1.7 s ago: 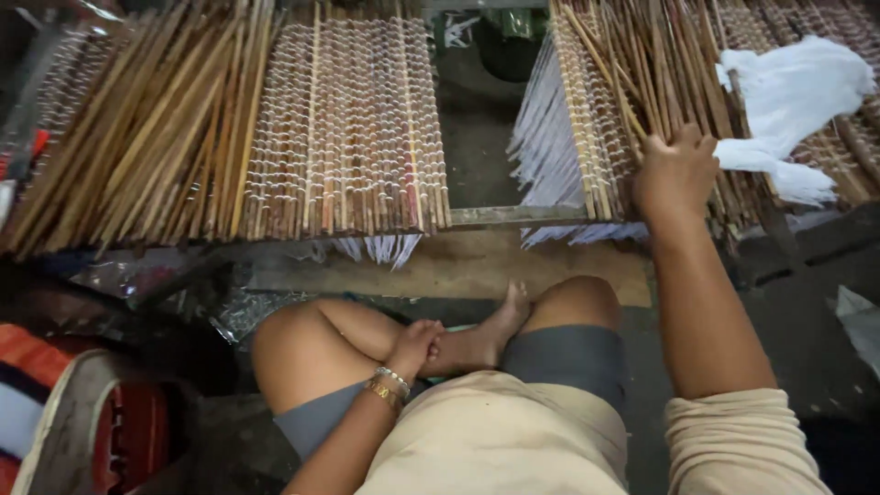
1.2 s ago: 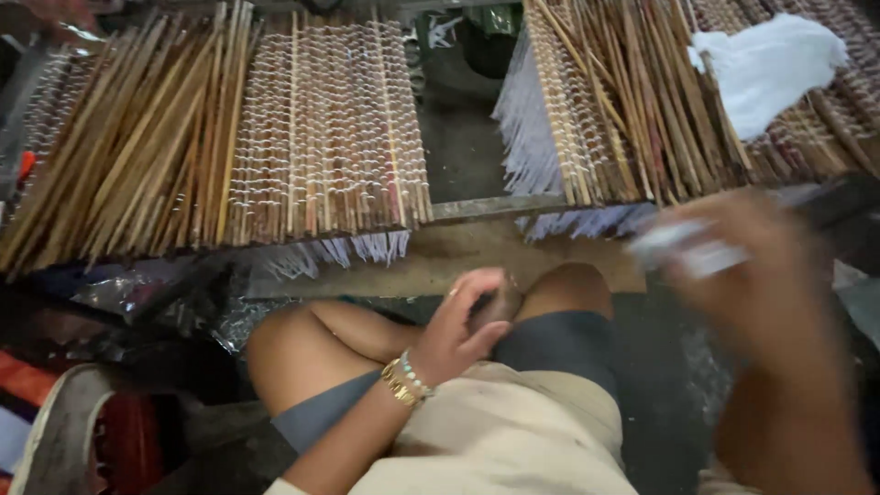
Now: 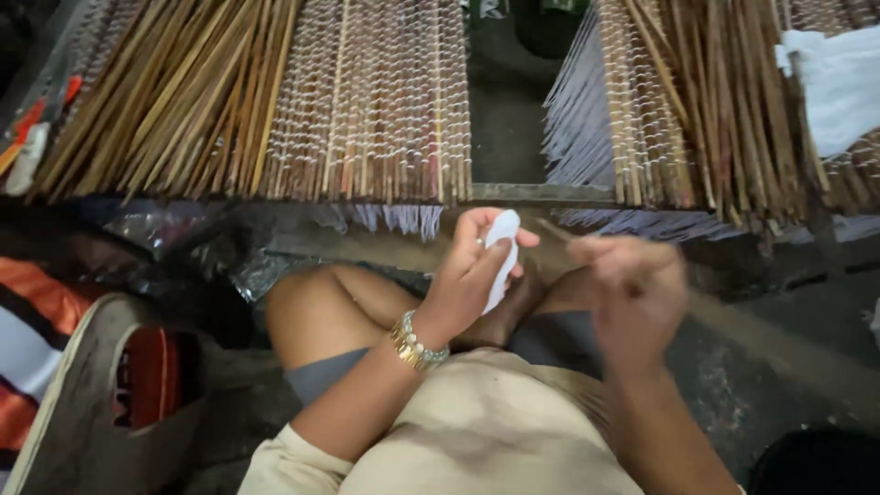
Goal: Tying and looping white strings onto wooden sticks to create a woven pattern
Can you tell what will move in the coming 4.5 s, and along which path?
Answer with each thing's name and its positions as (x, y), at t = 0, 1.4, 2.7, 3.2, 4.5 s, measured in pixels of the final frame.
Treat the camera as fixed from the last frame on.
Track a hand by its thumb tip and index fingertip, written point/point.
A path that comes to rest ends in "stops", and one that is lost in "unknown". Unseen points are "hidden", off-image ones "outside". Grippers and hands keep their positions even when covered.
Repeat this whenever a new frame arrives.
long wooden stick: (756, 336) (425, 220) (482, 237) (464, 230) (455, 220)
bundle of white strings: (500, 254) (444, 254) (529, 301) (541, 289) (522, 291)
left hand: (506, 241)/(505, 220) (397, 210)/(405, 192) (497, 270)/(507, 276) (515, 282)/(527, 277) (478, 251)/(483, 265)
right hand: (621, 236)/(626, 252) (637, 290)/(636, 273) (558, 275)/(556, 255) (554, 279)/(562, 269) (553, 265)/(552, 256)

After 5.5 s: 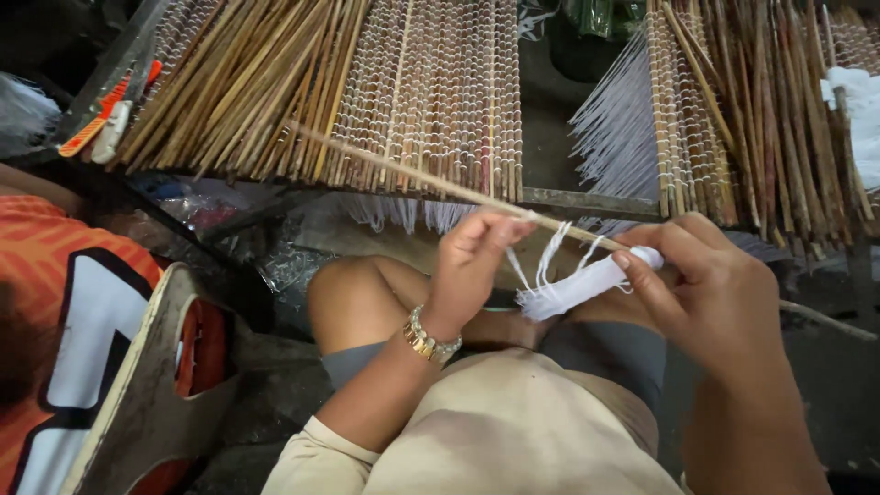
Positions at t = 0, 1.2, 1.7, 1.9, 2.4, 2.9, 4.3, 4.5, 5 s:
long wooden stick: (561, 227) (601, 222) (574, 217) (562, 215) (530, 208) (501, 204) (491, 190) (497, 186) (499, 183)
bundle of white strings: (588, 282) (625, 306) (616, 297) (612, 292) (601, 280) (602, 296) (619, 293) (606, 291) (613, 299)
left hand: (520, 229)/(528, 235) (424, 181)/(436, 190) (412, 218)/(429, 242) (430, 255)/(440, 265) (575, 223)/(597, 219) (591, 263)/(602, 269) (614, 268)/(612, 285) (578, 254)/(570, 257) (557, 246)/(563, 237)
right hand: (623, 257)/(624, 246) (683, 247)/(682, 239) unknown

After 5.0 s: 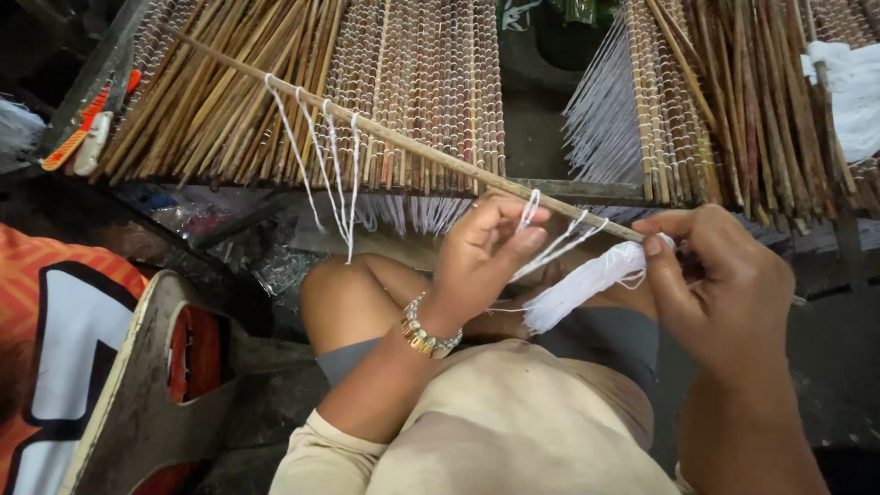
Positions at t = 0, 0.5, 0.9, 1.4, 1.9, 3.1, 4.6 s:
long wooden stick: (474, 170) (482, 174) (481, 171) (550, 172) hidden (417, 168) (435, 161)
bundle of white strings: (591, 279) (586, 281) (584, 272) (640, 268) hidden (610, 279) (606, 276)
left hand: (534, 230)/(539, 221) (512, 209)/(537, 225) (474, 180)/(485, 205) (425, 169)/(441, 191) (494, 255)/(498, 265) (596, 263)/(605, 261) (589, 257)/(604, 254)
right hand: (661, 236)/(670, 266) (642, 233)/(647, 245) (625, 234)/(627, 231) (692, 233)/(694, 219) unknown

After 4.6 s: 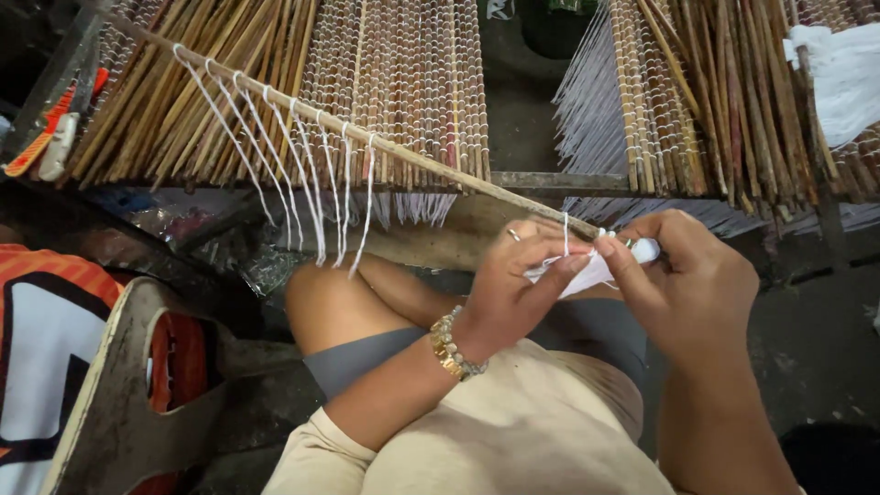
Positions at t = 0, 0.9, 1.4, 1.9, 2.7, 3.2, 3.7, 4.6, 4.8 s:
long wooden stick: (413, 158) (428, 156) (432, 160) (441, 157) (541, 96) (461, 136) (405, 146) (410, 137) (416, 135)
bundle of white strings: (588, 272) (578, 273) (592, 281) (574, 279) (652, 266) (615, 251) (585, 275) (589, 273) (594, 273)
left hand: (570, 255)/(586, 251) (513, 218)/(529, 216) (485, 198)/(500, 204) (482, 190)/(487, 222) (415, 220)/(430, 253) (590, 248)/(599, 229) (570, 227)/(584, 238) (556, 224)/(577, 220) (582, 239)/(583, 234)
right hand: (609, 239)/(628, 246) (635, 237)/(637, 236) (637, 236)/(641, 241) (619, 234)/(623, 235) (697, 199)/(707, 200) (681, 218)/(666, 213) (634, 234)/(630, 228) (626, 231)/(638, 237) (625, 233)/(637, 240)

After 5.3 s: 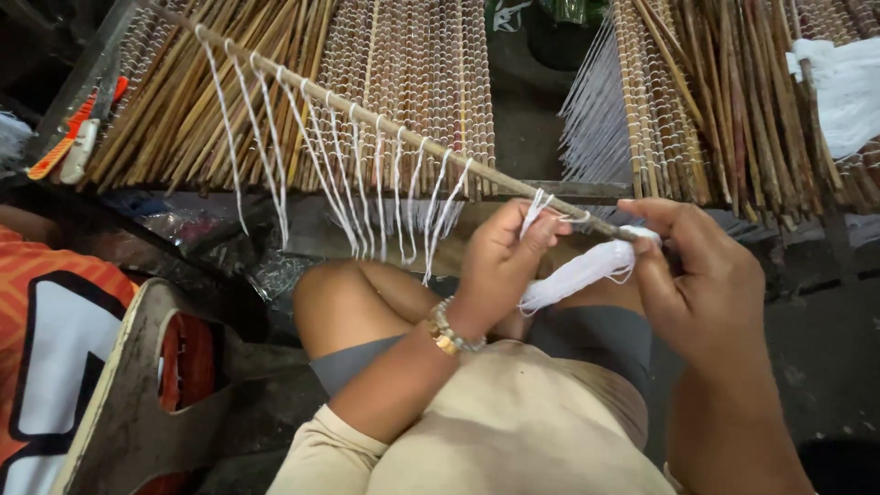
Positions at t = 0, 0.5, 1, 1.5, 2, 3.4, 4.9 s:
long wooden stick: (424, 143) (432, 137) (439, 136) (441, 153) (430, 134) (407, 125) (395, 100)
bundle of white strings: (584, 271) (589, 283) (594, 278) (590, 276) (590, 268) (582, 261) (611, 256)
left hand: (555, 227)/(565, 224) (513, 207)/(512, 206) (514, 206)/(535, 197) (532, 225)/(530, 227) (527, 198)/(526, 231) (540, 203)/(573, 199) (599, 250)/(608, 247)
right hand: (648, 241)/(628, 214) (646, 235)/(641, 229) (652, 238)/(651, 235) (640, 242)/(640, 234) (622, 235)/(621, 229) (645, 230)/(622, 213) (650, 230)/(633, 214)

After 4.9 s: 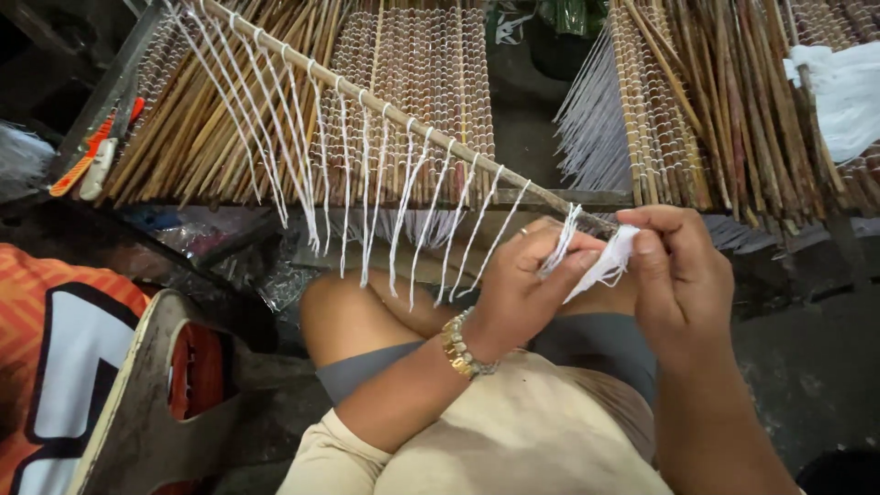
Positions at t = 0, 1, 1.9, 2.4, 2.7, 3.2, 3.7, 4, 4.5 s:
long wooden stick: (392, 114) (348, 165) (328, 195) (338, 166) (340, 156) (371, 137) (348, 145) (348, 149) (369, 133)
bundle of white strings: (605, 261) (620, 284) (825, 160) (803, 153) stops
left hand: (592, 255)/(602, 253) (498, 220)/(518, 222) (485, 242)/(505, 239) (585, 254)/(594, 241) (575, 257)/(587, 252) (580, 252)/(588, 250) (569, 246)/(587, 262) (558, 242)/(575, 261) (554, 234)/(556, 260)
right hand: (643, 235)/(627, 220) (707, 278)/(703, 263) (695, 143)/(716, 123) (607, 251)/(602, 222) (600, 248)/(613, 232) (599, 246)/(615, 231) (610, 247)/(618, 232) (610, 240)/(625, 240) (628, 246)/(620, 227)

